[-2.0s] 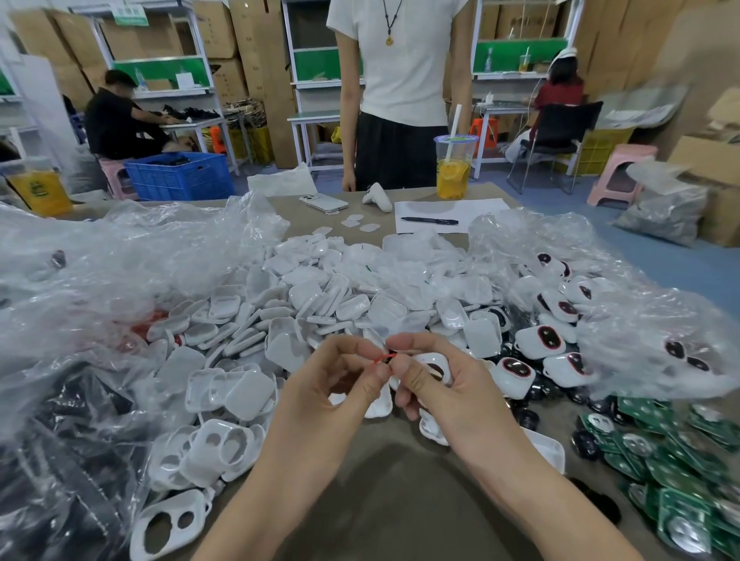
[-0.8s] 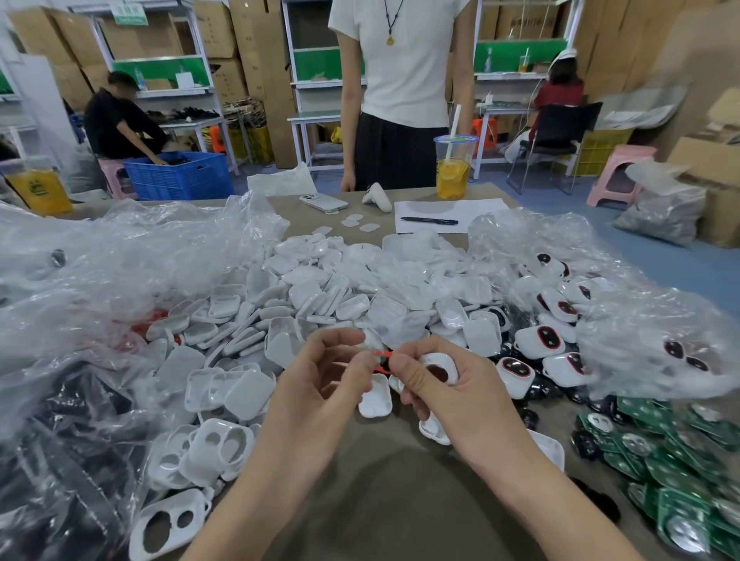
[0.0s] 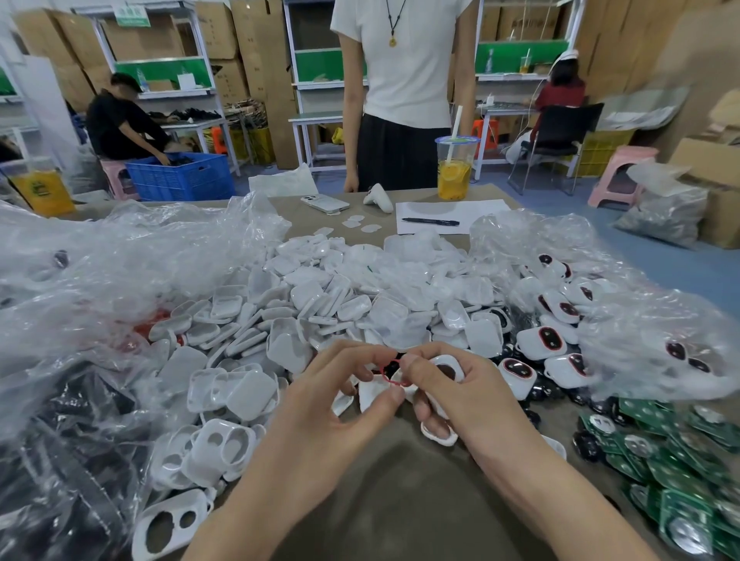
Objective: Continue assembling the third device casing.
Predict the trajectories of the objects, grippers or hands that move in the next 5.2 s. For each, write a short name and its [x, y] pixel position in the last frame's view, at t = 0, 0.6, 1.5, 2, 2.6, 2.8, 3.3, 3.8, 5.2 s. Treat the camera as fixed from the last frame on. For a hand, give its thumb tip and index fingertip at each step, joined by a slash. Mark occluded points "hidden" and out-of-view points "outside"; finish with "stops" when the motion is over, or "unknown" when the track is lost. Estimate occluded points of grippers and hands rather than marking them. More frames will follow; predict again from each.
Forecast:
white casing front with two holes: [442, 374] [431, 390] [388, 365] [389, 364] [387, 364] [388, 363] [391, 367] [388, 374] [387, 363]
red oval trim ring: [392, 377] [404, 382] [380, 359] stops
left hand: [401, 393]/[403, 363] [411, 396]/[405, 369] [389, 374]/[386, 356] [386, 373]/[383, 357] [387, 369]/[385, 357] [390, 369]/[382, 362] [387, 372]/[380, 364] [378, 368]/[378, 358] [379, 356]/[381, 344]
right hand: [402, 359]/[402, 378] [424, 335]/[402, 359] [398, 358]/[376, 335] [399, 357]/[376, 332] [398, 358]/[377, 331] [398, 357]/[377, 329] [396, 351]/[379, 332] [400, 361]/[375, 343] [378, 368]/[370, 337]

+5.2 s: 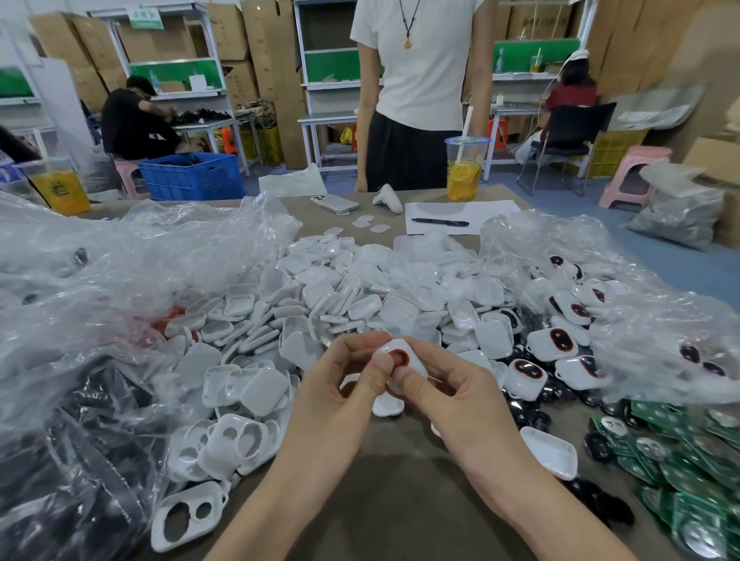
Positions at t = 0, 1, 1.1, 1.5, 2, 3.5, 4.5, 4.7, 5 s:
white casing front with two holes: [399, 362] [390, 378] [390, 368] [531, 304] [514, 311] [454, 344] [457, 340] [449, 345] [435, 346]
red oval trim ring: [397, 359] [393, 374] [423, 357] [538, 291] [519, 296] [454, 338] [459, 331] [449, 334] [435, 334]
black oval lens insert: hidden hidden hidden [505, 448] [457, 443] [417, 349] [415, 344] [403, 337] [393, 326]
left hand: [391, 355]/[393, 343] [391, 358]/[381, 387] [377, 350]/[387, 381] [516, 479]/[510, 434] [475, 446]/[460, 439] [416, 363]/[420, 345] [419, 358]/[413, 329] [408, 346]/[402, 330] [394, 333]/[399, 306]
right hand: [390, 367]/[382, 336] [383, 393]/[377, 333] [386, 384]/[372, 338] [551, 294]/[528, 287] [535, 294]/[511, 291] [422, 355]/[438, 348] [428, 350]/[436, 334] [430, 346]/[427, 339] [425, 358]/[413, 341]

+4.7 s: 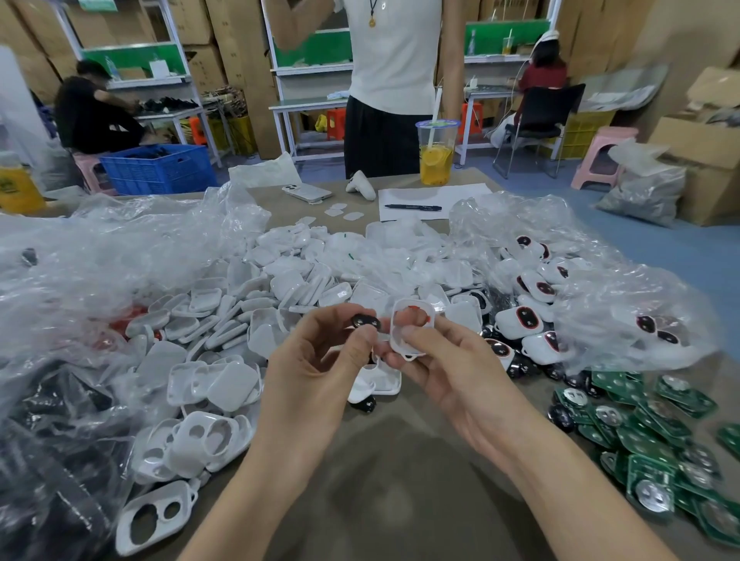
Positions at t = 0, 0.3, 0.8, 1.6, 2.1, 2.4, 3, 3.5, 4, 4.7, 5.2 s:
white casing front with two holes: [412, 327] [401, 329] [379, 333] [374, 335] [370, 340] [385, 340] [445, 318] [449, 318] [431, 324] [508, 287] [487, 287]
red oval trim ring: [412, 317] [399, 318] hidden hidden hidden hidden hidden hidden [431, 311] hidden hidden
black oval lens insert: [365, 323] [356, 312] [373, 334] [369, 332] [368, 338] [385, 336] [446, 305] [450, 304] [431, 312] [507, 273] [492, 273]
white casing back shell: [512, 425] [512, 425] [512, 425] [512, 425] [512, 425] [512, 425] [512, 425] [512, 425] [512, 425] [512, 425] [459, 412]
left hand: [370, 331]/[365, 315] [357, 319]/[360, 292] [377, 343]/[380, 317] [371, 341]/[379, 331] [361, 341]/[362, 338] [375, 337]/[375, 344] [384, 393]/[386, 354] [341, 368]/[346, 339] [329, 364]/[328, 369] [392, 386]/[386, 375] [480, 434]/[464, 425]
right hand: [394, 330]/[389, 323] [391, 342]/[378, 326] [380, 347]/[368, 319] [379, 349]/[367, 326] [373, 343]/[366, 338] [384, 338]/[377, 328] [435, 301]/[440, 297] [442, 298]/[445, 292] [424, 309]/[425, 296] [501, 275]/[514, 260] [486, 275]/[496, 262]

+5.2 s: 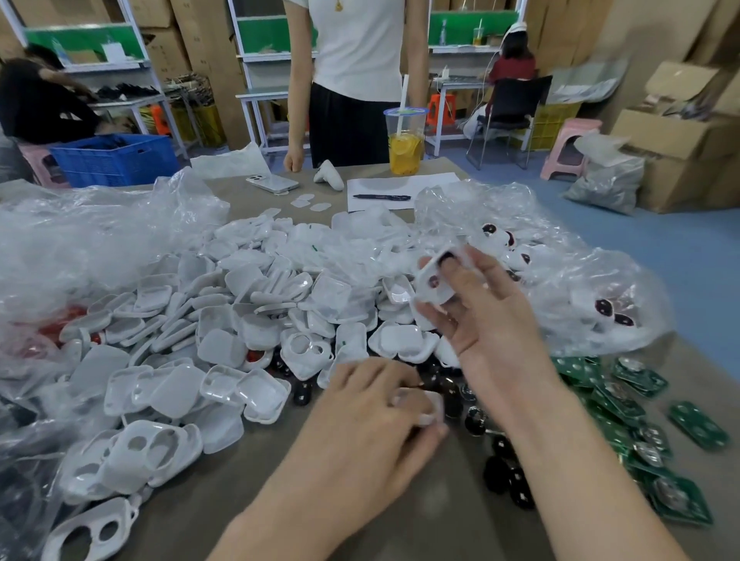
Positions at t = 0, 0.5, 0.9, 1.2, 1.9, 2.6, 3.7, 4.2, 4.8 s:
white casing front with two holes: [445, 275] [410, 290] [424, 282] [417, 290] [307, 365] [303, 367] [307, 357] [330, 333] [343, 325]
black oval lens insert: [450, 260] [402, 282] [430, 267] [423, 277] [310, 354] [307, 358] [312, 347] [337, 322] [347, 315]
white casing back shell: [417, 406] [380, 399] [380, 399] hidden hidden hidden hidden hidden hidden
crumpled clear plastic bag: [79, 249] [79, 249] [79, 249] [79, 249] [79, 249] outside [19, 255] [45, 249] [70, 244]
left hand: [441, 427]/[427, 418] [506, 491]/[491, 422] [501, 444]/[478, 424] [450, 437]/[450, 410] [243, 356]/[235, 330] [74, 304]/[72, 289] [114, 247]/[109, 268] unknown
right hand: [443, 263]/[454, 249] [398, 282]/[404, 276] [427, 267]/[437, 260] [416, 279]/[426, 272] [299, 354]/[305, 347] [299, 358]/[299, 353] [303, 352]/[305, 341] [330, 324]/[335, 316] [341, 316]/[347, 311]

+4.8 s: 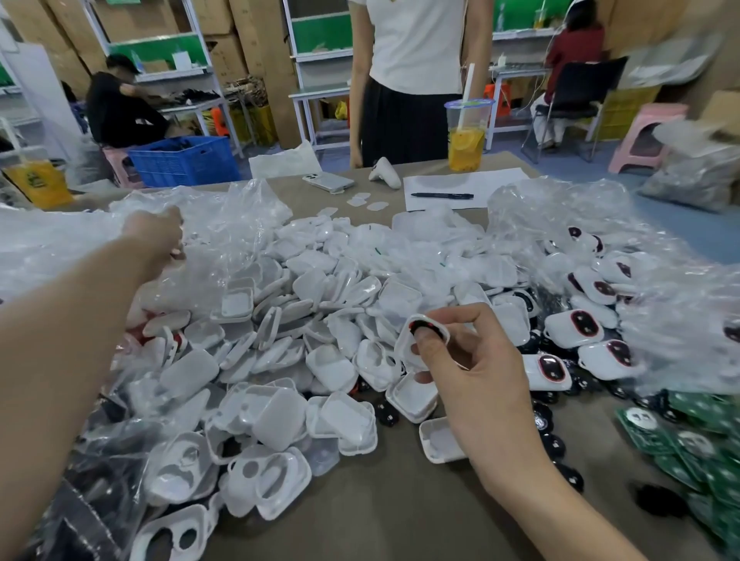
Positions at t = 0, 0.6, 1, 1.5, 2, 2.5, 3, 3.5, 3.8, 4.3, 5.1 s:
white casing front with two holes: [422, 341] [459, 321] [461, 325] [452, 328] [454, 325] [448, 327] [437, 330] [428, 335] [432, 336] [419, 345] [405, 351]
black oval lens insert: [427, 330] [465, 309] [466, 311] [458, 315] [461, 312] [454, 313] [445, 318] [437, 324] [444, 329] [429, 335] [418, 343]
crumpled clear plastic bag: [150, 243] [129, 256] stops
handful of small white discs: hidden [369, 405] [417, 481] [419, 511] [398, 496] stops
small white button disc: hidden hidden hidden hidden [432, 419] [427, 364] [402, 340] [390, 349] [395, 346] [403, 353] [393, 352]
left hand: [174, 214]/[184, 226] [400, 372]/[391, 394] [437, 465]/[427, 458] [428, 446]/[433, 430] [429, 436]/[443, 400] [421, 365]/[444, 366] [397, 342]/[411, 343] [402, 355]/[401, 337] [390, 345]/[388, 339] [400, 351]/[403, 345] [401, 346]/[395, 329]
right hand: [419, 330]/[428, 327] [458, 307]/[474, 306] [459, 307]/[472, 306] [452, 310]/[467, 309] [456, 310]/[465, 304] [450, 314]/[458, 304] [439, 320]/[449, 313] [431, 322]/[427, 301] [440, 323]/[439, 311] [423, 334]/[424, 322] [410, 344]/[414, 330]

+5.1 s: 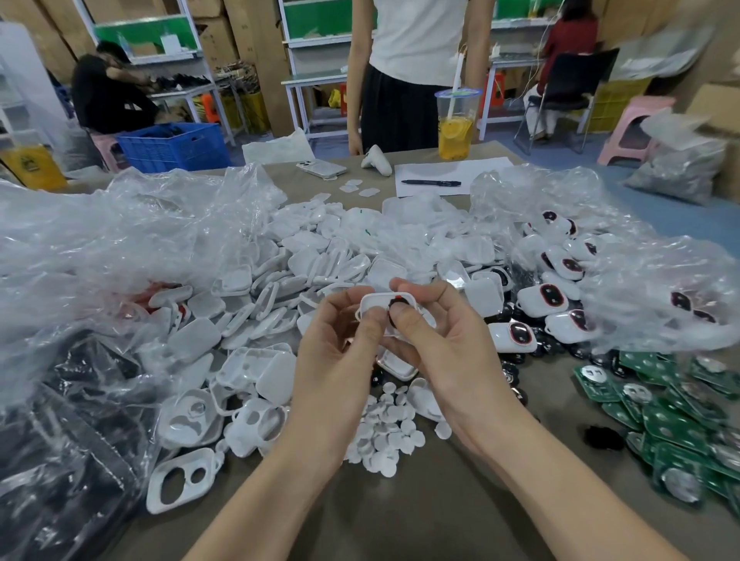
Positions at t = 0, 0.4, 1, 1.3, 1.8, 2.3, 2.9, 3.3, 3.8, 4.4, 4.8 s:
white casing front with two holes: [387, 312] [387, 316] [425, 458] [430, 484] stops
black oval lens insert: [399, 307] [399, 311] [437, 455] [443, 481] stops
small white button disc: [377, 312] [373, 319] [410, 459] [414, 485] stops
small translucent film piece: hidden hidden hidden hidden hidden hidden hidden hidden [408, 298] [416, 324] [417, 325]
left hand: [384, 306]/[379, 292] [372, 315]/[378, 307] [411, 439]/[411, 433] [420, 463]/[412, 470] [375, 443]/[391, 434] [385, 421]/[390, 408] [363, 402]/[373, 385] [401, 289]/[388, 264] [405, 302]/[402, 312] [400, 318]/[408, 321] [399, 319]/[406, 324]
right hand: [392, 307]/[396, 295] [394, 308]/[394, 297] [428, 430]/[435, 431] [424, 454]/[449, 465] [468, 421]/[466, 433] [486, 387]/[481, 368] [505, 380]/[495, 366] [477, 310]/[462, 286] [449, 300]/[449, 263] [430, 321]/[419, 319] [435, 327]/[428, 318]

